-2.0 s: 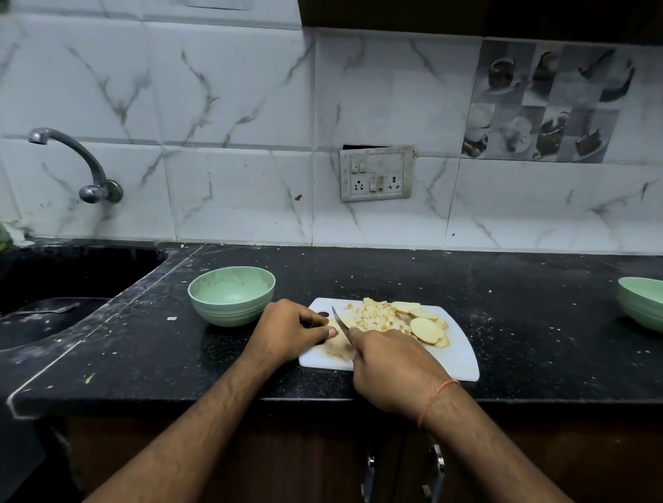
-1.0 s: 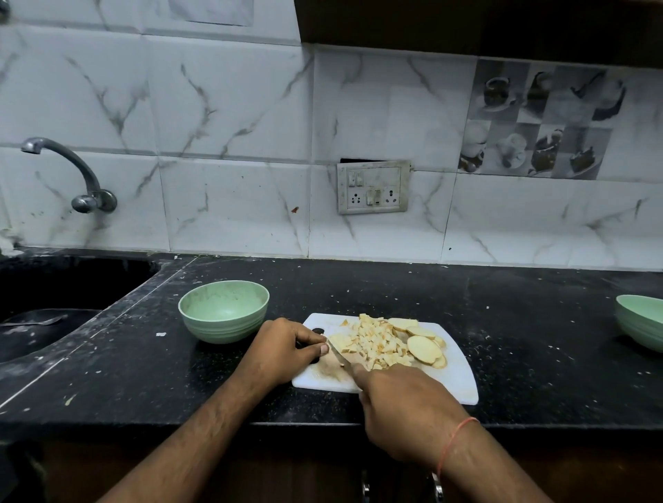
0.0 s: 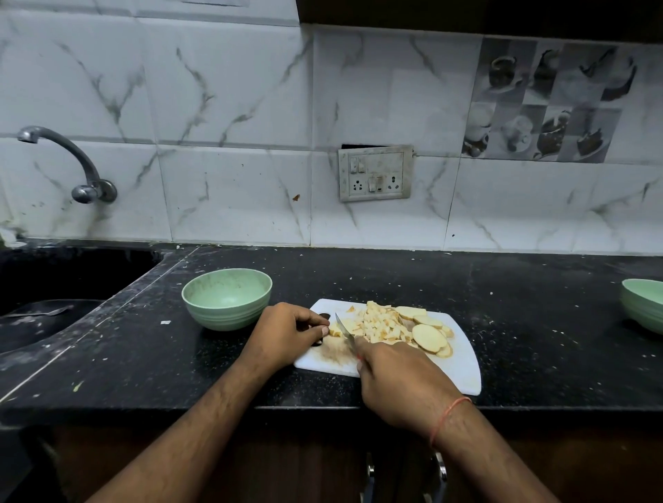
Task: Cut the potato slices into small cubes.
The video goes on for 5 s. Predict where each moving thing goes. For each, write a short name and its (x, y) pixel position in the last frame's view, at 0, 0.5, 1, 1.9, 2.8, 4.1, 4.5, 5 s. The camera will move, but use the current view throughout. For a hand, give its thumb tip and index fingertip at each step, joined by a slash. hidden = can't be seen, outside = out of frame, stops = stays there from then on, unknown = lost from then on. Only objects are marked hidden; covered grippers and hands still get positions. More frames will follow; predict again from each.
knife with orange handle: (351, 341) (344, 338) (347, 347) (409, 306) (429, 297) (438, 293) stops
small potato slice with skin: hidden hidden hidden hidden hidden hidden (407, 318) (347, 296)
left hand: (325, 331)/(329, 327) (327, 331)/(326, 332) (329, 333)/(329, 330) (346, 335)/(336, 322) (358, 296)/(363, 291) (400, 321)/(408, 319) (409, 313)/(403, 317) (343, 298)/(350, 299)
right hand: (361, 354)/(350, 332) (358, 362)/(343, 326) (367, 379)/(348, 331) (427, 326)/(415, 301) (442, 309)/(433, 292) (449, 304)/(439, 288) stops

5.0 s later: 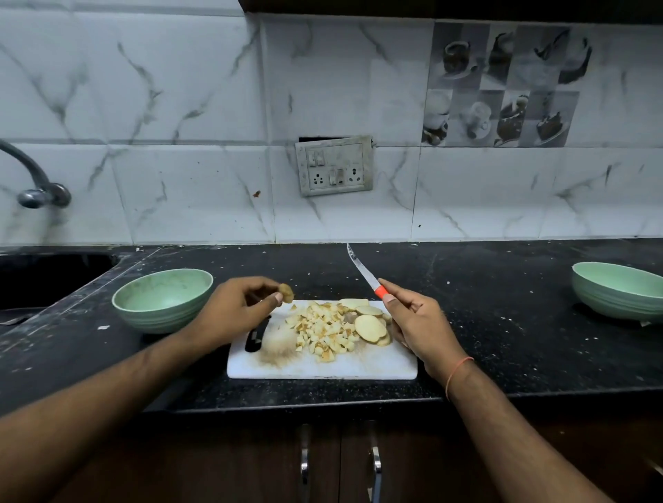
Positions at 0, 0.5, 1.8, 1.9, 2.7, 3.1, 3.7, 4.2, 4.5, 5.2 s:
knife with orange handle: (377, 287) (295, 328) (275, 334) (275, 333) (272, 339) (270, 338) (272, 344) (266, 337) (268, 340) (286, 339)
small potato slice with skin: (285, 292) (254, 292) (279, 330) (279, 331) (278, 331) (275, 331) (275, 332) (274, 330) (275, 331) (281, 330)
left hand: (281, 295)/(288, 295) (249, 296)/(256, 297) (274, 337)/(274, 326) (274, 336)/(274, 325) (274, 337)/(274, 325) (273, 336)/(272, 328) (271, 334)/(273, 328) (267, 335)/(272, 328) (267, 334)/(271, 330) (276, 325)/(274, 321)
right hand: (386, 297)/(378, 282) (304, 339)/(296, 323) (280, 344)/(282, 344) (278, 343)/(281, 342) (278, 353)/(277, 339) (272, 370)/(276, 335) (276, 360)/(279, 347) (268, 364)/(270, 354) (271, 372)/(272, 353) (290, 355)/(289, 323)

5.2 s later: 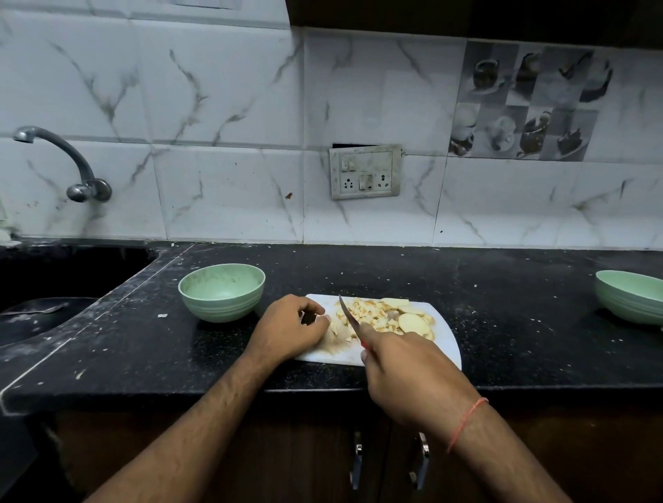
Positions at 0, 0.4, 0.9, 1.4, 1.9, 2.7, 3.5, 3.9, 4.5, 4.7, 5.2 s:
knife with orange handle: (356, 328) (356, 334) (348, 338) (349, 334) (333, 329) (334, 335) (337, 331) (330, 333) (341, 327) (338, 329) (383, 299)
left hand: (328, 318)/(324, 314) (327, 321)/(331, 316) (312, 317)/(320, 313) (317, 320)/(322, 314) (321, 322)/(321, 317) stops
right hand: (364, 342)/(355, 314) (362, 347)/(354, 319) (356, 348)/(347, 318) (356, 344)/(350, 320) (344, 352)/(334, 325) (344, 356)/(336, 335) (346, 348)/(338, 329) (339, 357)/(332, 328) (357, 339)/(344, 330) (354, 350)/(341, 335) (394, 316)/(379, 290)

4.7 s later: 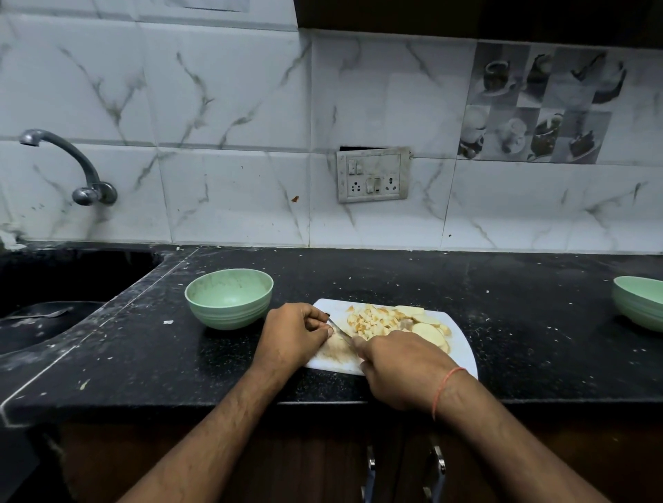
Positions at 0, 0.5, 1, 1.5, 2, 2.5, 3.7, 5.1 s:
knife with orange handle: (350, 338) (397, 308) (423, 296) (429, 295) (430, 295) (430, 295) (440, 289) (341, 350)
large round potato slice: (428, 333) (428, 333) (428, 333) (428, 333) (428, 333) (428, 333) (429, 331) (312, 282)
left hand: (331, 332)/(327, 323) (331, 332)/(326, 323) (347, 330)/(348, 315) (329, 310)/(345, 297) (319, 338)/(318, 341) (333, 319)/(334, 324) (418, 324)/(427, 309) (307, 285)/(307, 285)
right hand: (367, 361)/(353, 344) (409, 326)/(392, 298) (436, 307)/(424, 289) (441, 307)/(430, 290) (441, 307)/(430, 291) (442, 309)/(430, 292) (451, 301)/(440, 286) (355, 365)/(339, 333)

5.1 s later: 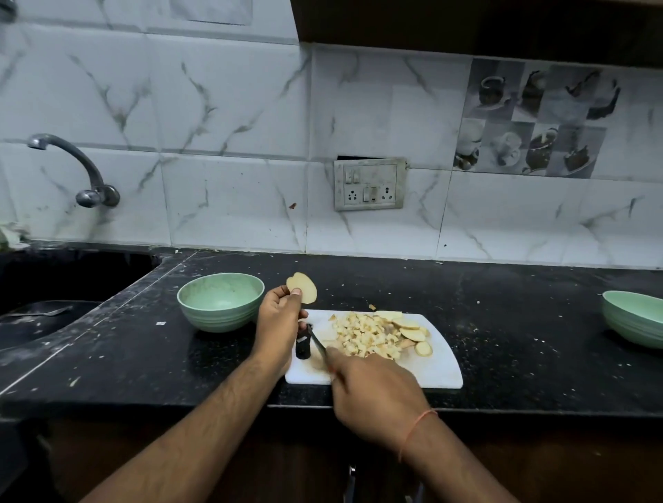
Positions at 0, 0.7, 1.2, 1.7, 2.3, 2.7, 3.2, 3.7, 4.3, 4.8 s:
knife with orange handle: (324, 355) (354, 345) (360, 342) (351, 348) (354, 345) (339, 335) (337, 352) (332, 337) (337, 360) (328, 338)
large round potato slice: (301, 287) (312, 296) (318, 300) (321, 325) (324, 335) stops
left hand: (297, 291)/(297, 290) (306, 296)/(307, 276) (313, 299)/(313, 286) (319, 321)/(324, 303) (329, 343)/(320, 317) (326, 346)/(320, 323) (327, 346)/(320, 323) (326, 347)/(321, 324) (326, 347)/(316, 323) (324, 348)/(321, 327)
right hand: (336, 370)/(323, 338) (374, 370)/(359, 324) (377, 365)/(364, 323) (369, 369)/(356, 330) (364, 356)/(357, 329) (344, 349)/(341, 346) (343, 376)/(337, 352) (337, 356)/(334, 352) (344, 379)/(334, 360) (335, 355)/(331, 353)

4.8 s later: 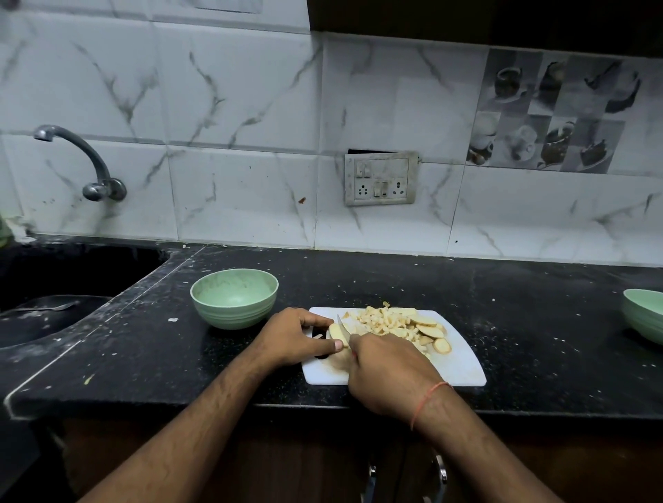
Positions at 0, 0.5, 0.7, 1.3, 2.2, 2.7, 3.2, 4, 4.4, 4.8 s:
knife with orange handle: (348, 337) (348, 351) (356, 354) (342, 334) (350, 343) (340, 336) (344, 348) (376, 349) (372, 348) (372, 346)
left hand: (341, 346)/(337, 325) (339, 344)/(338, 328) (340, 344)/(337, 327) (336, 342)/(337, 330) (340, 342)/(332, 322) (334, 343)/(333, 334) (338, 344)/(338, 334) (356, 347)/(336, 310) (356, 349)/(340, 321) (324, 335)/(341, 294)
right hand: (356, 354)/(351, 352) (357, 378)/(347, 350) (367, 375)/(355, 357) (347, 353)/(345, 350) (360, 361)/(353, 359) (347, 361)/(339, 341) (354, 382)/(343, 345) (388, 363)/(373, 334) (387, 355)/(372, 334) (387, 355)/(371, 334)

